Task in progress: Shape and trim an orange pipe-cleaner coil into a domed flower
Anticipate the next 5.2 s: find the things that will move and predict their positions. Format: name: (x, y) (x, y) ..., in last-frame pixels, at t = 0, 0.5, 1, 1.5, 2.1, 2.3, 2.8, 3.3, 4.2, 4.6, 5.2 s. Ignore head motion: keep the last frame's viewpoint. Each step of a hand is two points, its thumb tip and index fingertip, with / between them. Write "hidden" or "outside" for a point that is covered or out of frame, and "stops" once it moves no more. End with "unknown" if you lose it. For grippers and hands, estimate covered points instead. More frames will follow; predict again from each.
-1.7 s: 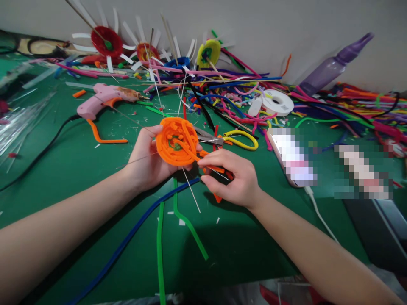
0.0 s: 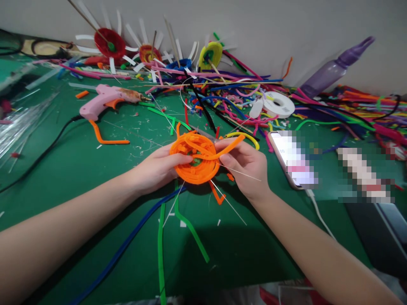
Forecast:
right hand: (219, 156)/(217, 150) (219, 149)/(215, 150) (218, 160)/(210, 152) (210, 175)/(204, 154) (201, 184)/(197, 152) (199, 185)/(197, 152) (200, 184)/(196, 153) stops

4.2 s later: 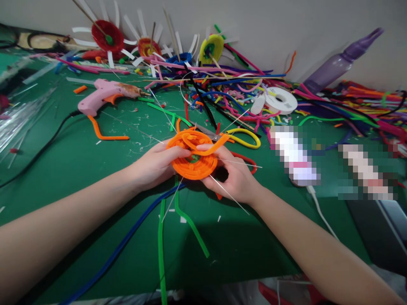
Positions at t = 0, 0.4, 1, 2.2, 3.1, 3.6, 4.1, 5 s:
right hand: (200, 179)/(195, 149) (200, 177)/(195, 149) (200, 177)/(196, 148) (197, 177)/(196, 149) (216, 175)/(221, 141) (251, 188)/(224, 140) (257, 184)/(223, 142) (258, 190)/(215, 148)

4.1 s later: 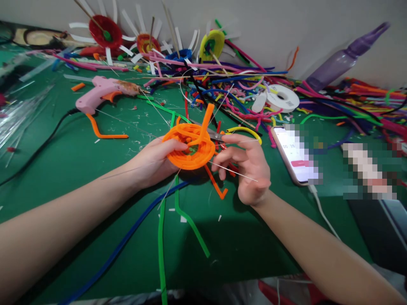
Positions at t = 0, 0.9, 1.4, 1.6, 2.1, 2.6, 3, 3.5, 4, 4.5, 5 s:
orange pipe-cleaner coil with wire spokes: (189, 147) (190, 147) (190, 147) (189, 148) (190, 148) (191, 148) (190, 147) (193, 151) (194, 151) (194, 153) (193, 154)
left hand: (192, 147)/(201, 135) (191, 146)/(199, 137) (191, 146)/(201, 137) (191, 145)/(201, 137) (192, 145)/(200, 138) (192, 146)/(202, 138) (193, 147)/(203, 139) (200, 154)/(205, 147) (199, 152)/(206, 143) (196, 152)/(203, 144) (196, 152)/(201, 144)
right hand: (260, 184)/(224, 140) (260, 190)/(216, 147) (262, 188)/(215, 147) (260, 190)/(216, 150) (272, 206)/(219, 146) (224, 181)/(217, 151) (217, 166)/(213, 157) (209, 163)/(212, 160) (204, 167)/(209, 157) (197, 183)/(199, 142) (200, 177)/(195, 148)

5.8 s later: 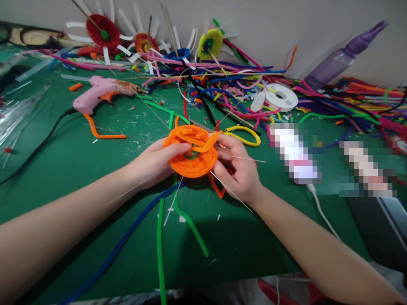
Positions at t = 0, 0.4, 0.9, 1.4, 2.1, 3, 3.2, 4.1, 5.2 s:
orange pipe-cleaner coil with wire spokes: (191, 152) (192, 155) (194, 168) (194, 167) (195, 171) stops
left hand: (194, 145)/(203, 139) (197, 151)/(202, 145) (202, 162)/(204, 158) (201, 160)/(203, 156) (206, 167)/(208, 162) (205, 166)/(212, 164) (206, 166)/(210, 163) (208, 164)/(209, 161) (208, 168)/(209, 166)
right hand: (213, 163)/(207, 137) (218, 152)/(211, 144) (206, 163)/(205, 154) (208, 158)/(205, 153) (201, 172)/(208, 163) (210, 167)/(218, 168) (207, 166)/(211, 166) (212, 156)/(207, 158) (213, 156)/(211, 164)

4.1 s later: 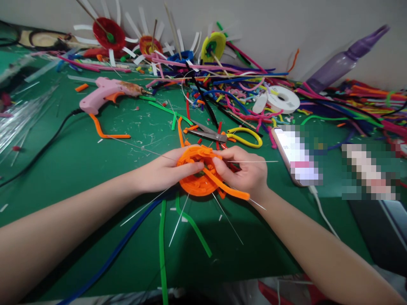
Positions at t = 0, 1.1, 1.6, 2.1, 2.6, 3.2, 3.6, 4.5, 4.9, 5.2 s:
left hand: (211, 165)/(212, 161) (211, 168)/(212, 167) (213, 167)/(213, 167) (209, 168)/(211, 169) (209, 166)/(212, 165) (210, 168)/(211, 169) (208, 167)/(209, 170) (208, 168)/(212, 169) (209, 171)/(214, 172) (209, 172)/(210, 172)
right hand: (215, 157)/(210, 159) (216, 157)/(214, 165) (211, 160)/(216, 165) (215, 157)/(222, 172) (212, 154)/(215, 164) (209, 161)/(215, 165) (212, 157)/(214, 165) (210, 159)/(213, 163) (206, 165)/(212, 163) (208, 159)/(211, 162)

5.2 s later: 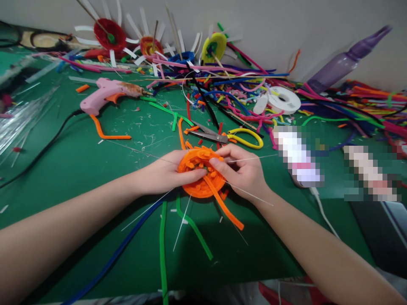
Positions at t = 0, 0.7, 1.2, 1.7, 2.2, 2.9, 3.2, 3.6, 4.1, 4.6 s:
orange pipe-cleaner coil with wire spokes: (202, 173) (201, 169) (201, 169) (202, 173) (203, 176) (203, 178) (203, 179) (203, 180) (202, 181) (202, 183)
left hand: (209, 173)/(211, 173) (210, 165)/(212, 162) (210, 165)/(211, 162) (210, 170)/(212, 169) (210, 161)/(213, 168) (209, 161)/(203, 174) (210, 161)/(211, 171) (210, 162)/(219, 169) (211, 164)/(210, 175) (212, 163)/(208, 175)
right hand: (209, 161)/(212, 163) (221, 151)/(215, 155) (215, 156)/(214, 154) (209, 166)/(213, 157) (207, 171)/(213, 161) (209, 168)/(214, 166) (206, 171)/(213, 166) (205, 172)/(214, 166) (206, 171)/(215, 168) (209, 171)/(213, 167)

